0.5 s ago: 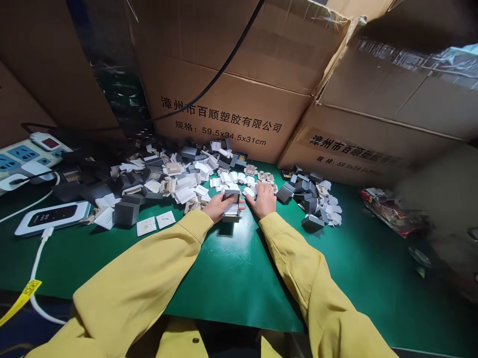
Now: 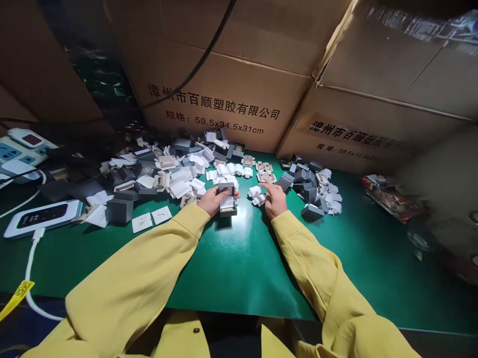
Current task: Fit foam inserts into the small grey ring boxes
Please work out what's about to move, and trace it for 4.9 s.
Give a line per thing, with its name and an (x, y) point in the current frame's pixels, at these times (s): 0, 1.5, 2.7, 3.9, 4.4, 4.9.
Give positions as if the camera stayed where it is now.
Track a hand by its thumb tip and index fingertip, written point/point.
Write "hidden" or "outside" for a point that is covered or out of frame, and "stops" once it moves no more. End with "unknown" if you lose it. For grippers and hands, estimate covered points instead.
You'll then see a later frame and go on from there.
white ring box insert: (257, 196) (245, 198) (250, 192) (239, 201) stops
left hand: (233, 189)/(233, 190) (240, 197)/(241, 199) (231, 203)/(234, 184) (235, 209)/(238, 189) stops
right hand: (266, 198)/(259, 187) (244, 206)/(243, 190) (251, 199)/(252, 189) (240, 210)/(243, 202) (241, 210)/(241, 198) (242, 209)/(238, 201)

